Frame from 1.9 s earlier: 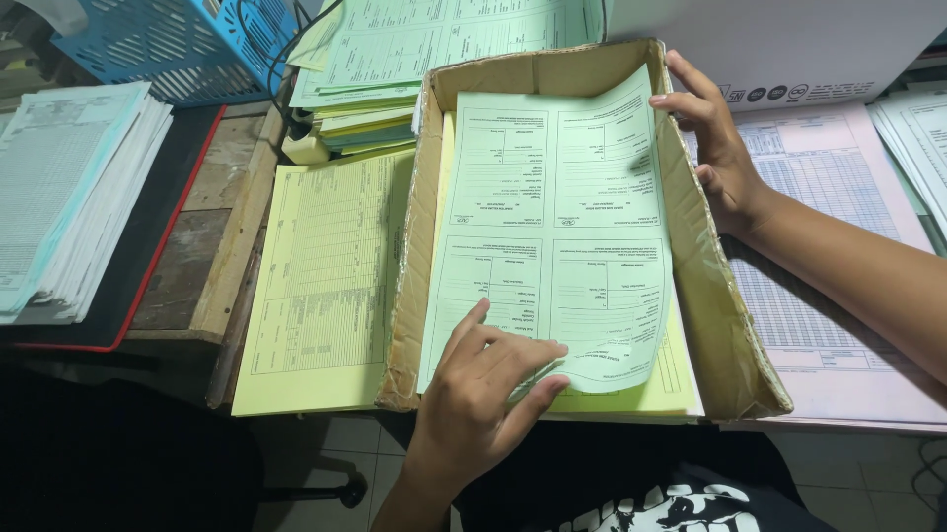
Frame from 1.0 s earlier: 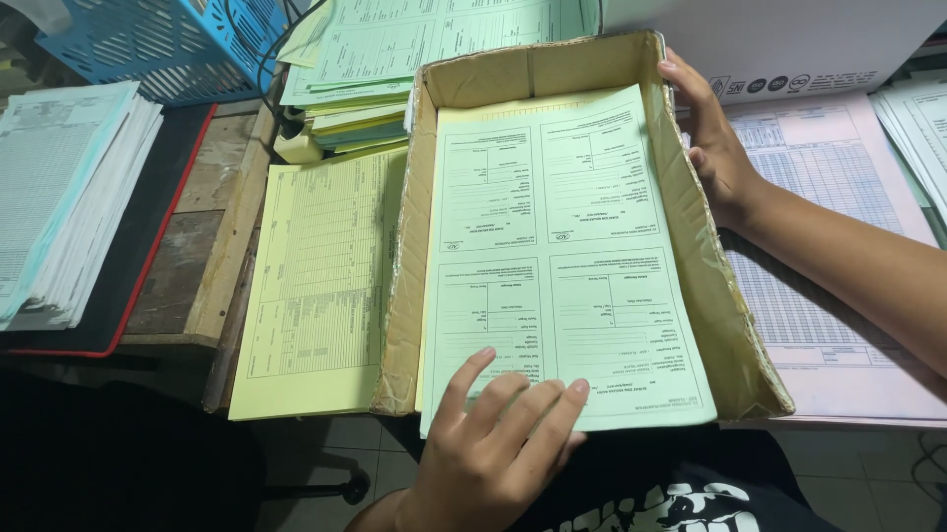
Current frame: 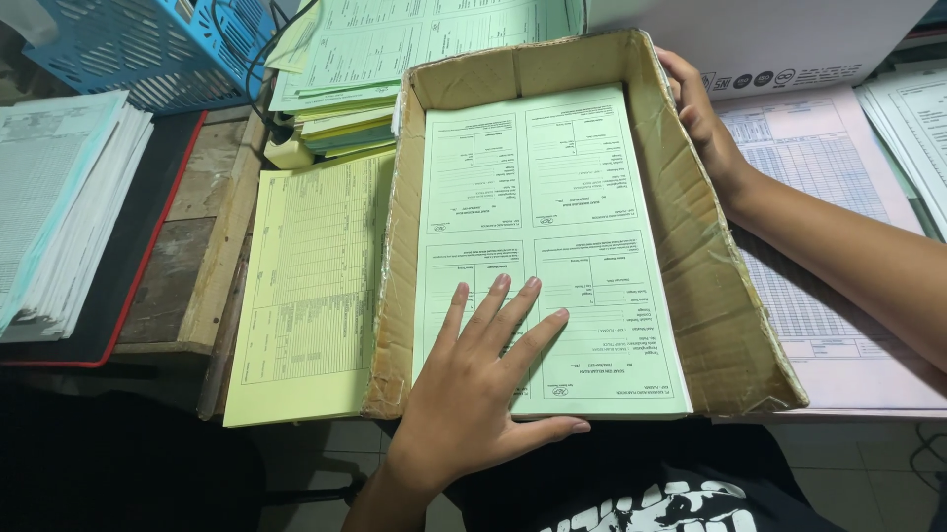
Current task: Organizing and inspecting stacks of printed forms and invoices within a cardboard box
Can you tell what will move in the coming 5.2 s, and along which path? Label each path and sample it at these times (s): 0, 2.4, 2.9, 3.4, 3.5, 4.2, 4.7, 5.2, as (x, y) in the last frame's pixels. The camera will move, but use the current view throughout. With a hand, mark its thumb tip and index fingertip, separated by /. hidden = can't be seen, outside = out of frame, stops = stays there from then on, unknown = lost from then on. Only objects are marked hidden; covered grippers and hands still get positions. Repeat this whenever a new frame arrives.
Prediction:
left hand: (588, 432)/(565, 315) (597, 396)/(567, 290) (579, 363)/(570, 293) (609, 390)/(576, 333) (605, 394)/(568, 336) (589, 418)/(569, 348) (577, 423)/(569, 347) (581, 414)/(575, 373)

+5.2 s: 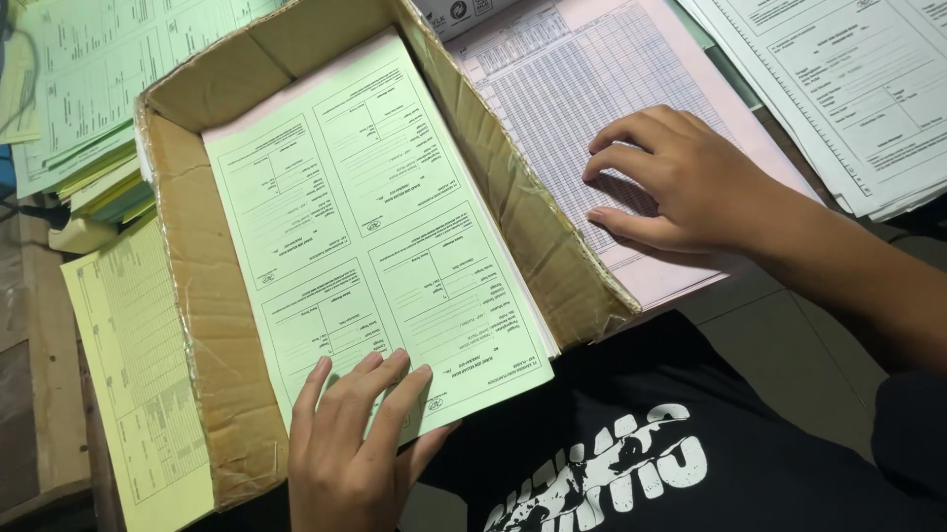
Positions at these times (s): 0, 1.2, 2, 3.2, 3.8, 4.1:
green printed form sheet: (363, 248) (341, 250) (341, 250) (335, 233) (352, 242) (352, 242)
left hand: (445, 409)/(421, 374) (274, 510)/(223, 463) (164, 483)/(162, 433) (229, 457)/(206, 428) (230, 459)/(204, 439) outside
right hand: (594, 221)/(591, 179) (508, 414)/(398, 343) (329, 391)/(291, 331) (380, 321)/(361, 320) (466, 290)/(408, 255) (609, 223)/(557, 158)

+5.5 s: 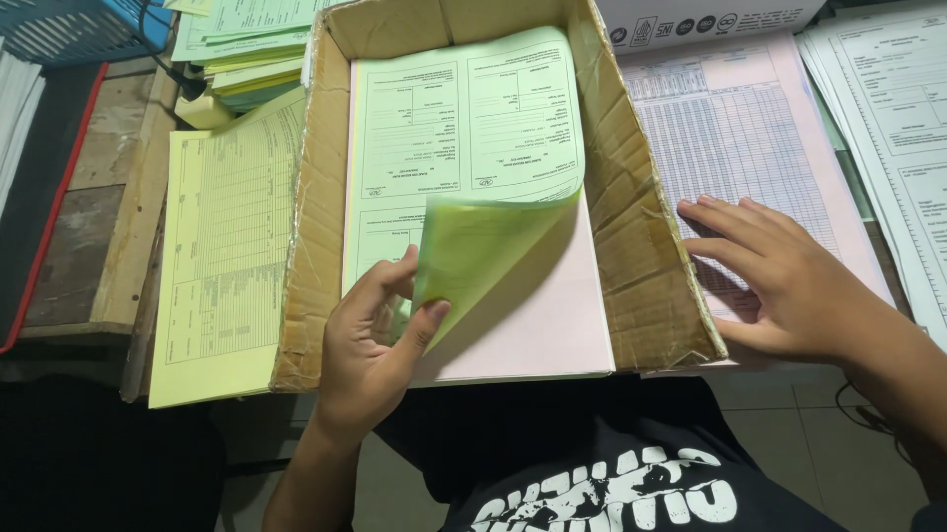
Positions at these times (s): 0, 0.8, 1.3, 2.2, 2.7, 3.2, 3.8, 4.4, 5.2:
green printed form sheet: (471, 192) (462, 200) (476, 128) (476, 128) (476, 128) (476, 128) (476, 128) (476, 128) hidden
white printed form sheet: (895, 133) (895, 133) outside outside outside outside (769, 199) (435, 198) (443, 198)
left hand: (440, 309)/(426, 268) (527, 359)/(534, 337) (623, 427)/(627, 356) outside outside outside (688, 123)/(725, 119) (309, 347)/(329, 355) (364, 386)/(338, 347)
right hand: (707, 321)/(683, 252) (735, 292)/(741, 269) (896, 244)/outside outside outside outside (942, 261)/(927, 231) (597, 324)/(525, 290) (550, 410)/(493, 281)

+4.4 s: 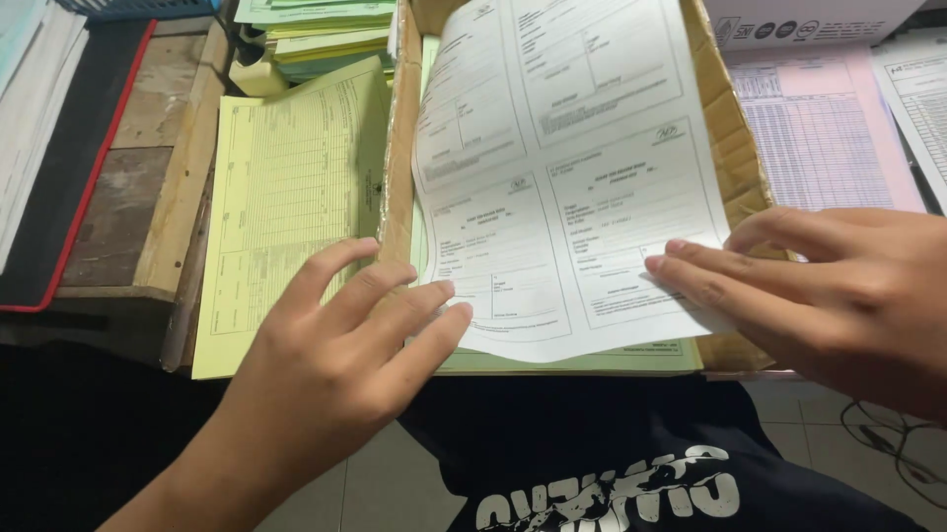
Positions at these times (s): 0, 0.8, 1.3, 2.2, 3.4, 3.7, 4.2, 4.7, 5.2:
pink table form sheet: (806, 148) (806, 148) (806, 148) (806, 148) (803, 170) (782, 196) (662, 136) (573, 146) (551, 178)
left hand: (432, 306)/(452, 316) (453, 357)/(435, 314) (434, 376)/(343, 340) (549, 385)/(545, 191) (841, 285)/(942, 169) (855, 236)/(850, 238) (530, 251)/(575, 199) (447, 301)/(450, 229) (365, 321)/(323, 240)
right hand: (723, 304)/(656, 264) (650, 392)/(596, 257) (705, 176)/(682, 97) (837, 308)/(764, 238) (921, 290)/outside (916, 313)/outside (831, 257)/(793, 250) (681, 275)/(620, 256) (628, 309)/(581, 251)

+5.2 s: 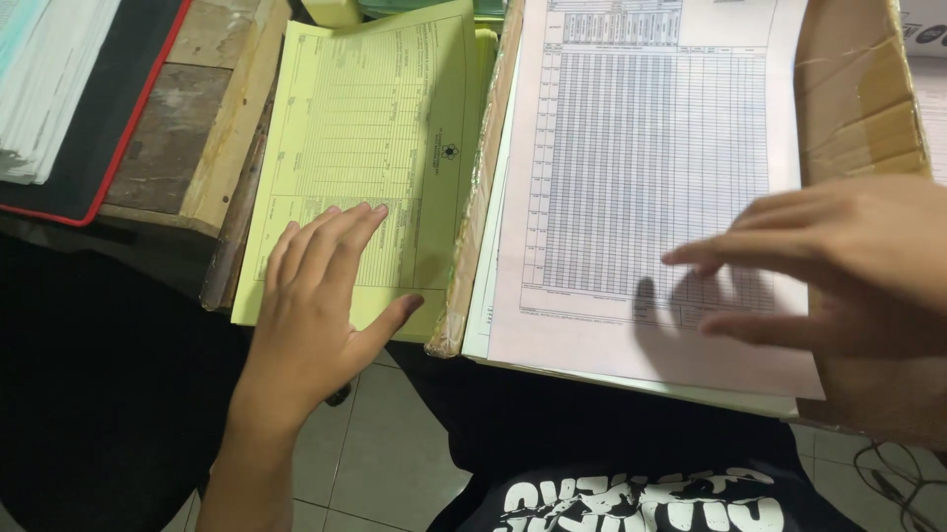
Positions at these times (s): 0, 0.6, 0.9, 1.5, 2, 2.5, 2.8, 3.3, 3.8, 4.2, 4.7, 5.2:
yellow printed form sheet: (370, 163) (357, 157) (349, 145) (521, 218) (452, 206) (458, 182) (601, 189) (681, 184) (661, 179) (655, 171) (645, 177) (648, 165)
thick stack of multicolored forms: (644, 199) (644, 199) (644, 199) (644, 199) (644, 199) (644, 199) (644, 199) (644, 199) (644, 199) (644, 199) (617, 183) (618, 195)
left hand: (421, 307)/(385, 212) (401, 284)/(389, 222) (326, 261)/(340, 206) (555, 389)/(589, 304) (532, 375)/(606, 303) (572, 366)/(621, 297) (718, 400)/(764, 350) (823, 467)/(875, 364) (732, 394)/(726, 296) (704, 390)/(674, 342) (650, 383)/(615, 327) (661, 350)/(632, 278)
right hand: (712, 336)/(663, 261) (671, 287)/(626, 176) (664, 284)/(628, 177) (689, 222)/(758, 50) (667, 256)/(635, 198) (665, 264)/(638, 183) (750, 116)/(754, 90) (703, 228)/(687, 138) (704, 229)/(675, 142) (700, 378)/(682, 283) (707, 340)/(642, 297) (709, 346)/(626, 266)

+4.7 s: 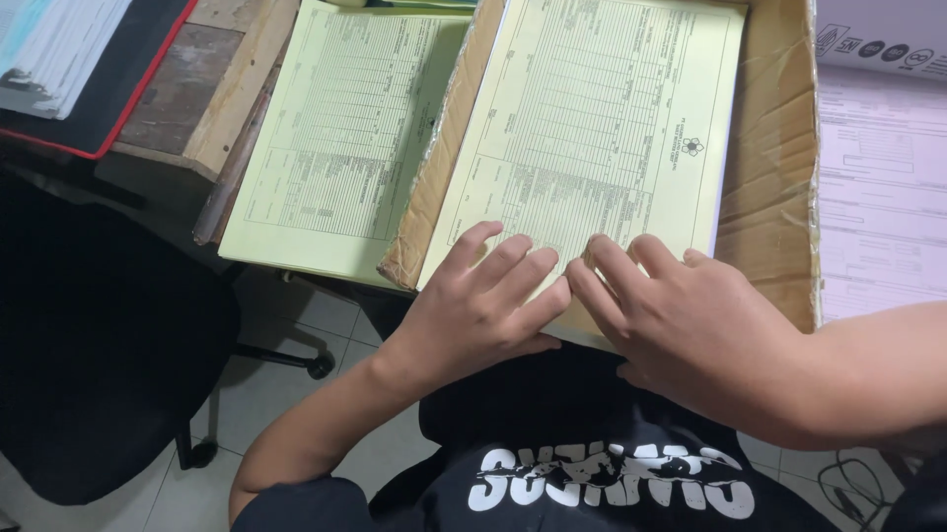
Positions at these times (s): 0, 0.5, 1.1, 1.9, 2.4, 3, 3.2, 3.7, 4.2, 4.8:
yellow printed form sheet: (589, 148) (593, 138) (609, 86) (618, 56) (595, 56) (618, 60) (622, 55) (596, 44) (579, 49) (590, 50)
thick stack of multicolored forms: (584, 170) (586, 181) (583, 176) (607, 172) (613, 174) (605, 179) (608, 177) (613, 173) (620, 171) (623, 173)
left hand: (579, 335)/(556, 284) (589, 302)/(567, 233) (600, 260)/(581, 186) (623, 281)/(592, 147) (613, 280)/(589, 142) (612, 281)/(584, 134) (599, 287)/(584, 137) (598, 286)/(586, 138) (625, 287)/(589, 142) (616, 291)/(592, 149)
right hand: (641, 311)/(586, 264) (645, 317)/(578, 239) (681, 270)/(685, 233) (692, 225)/(654, 136) (677, 207)/(637, 110) (632, 298)/(576, 106) (621, 253)/(573, 98) (636, 165)/(578, 78) (663, 123)/(629, 80) (648, 151)/(650, 129)

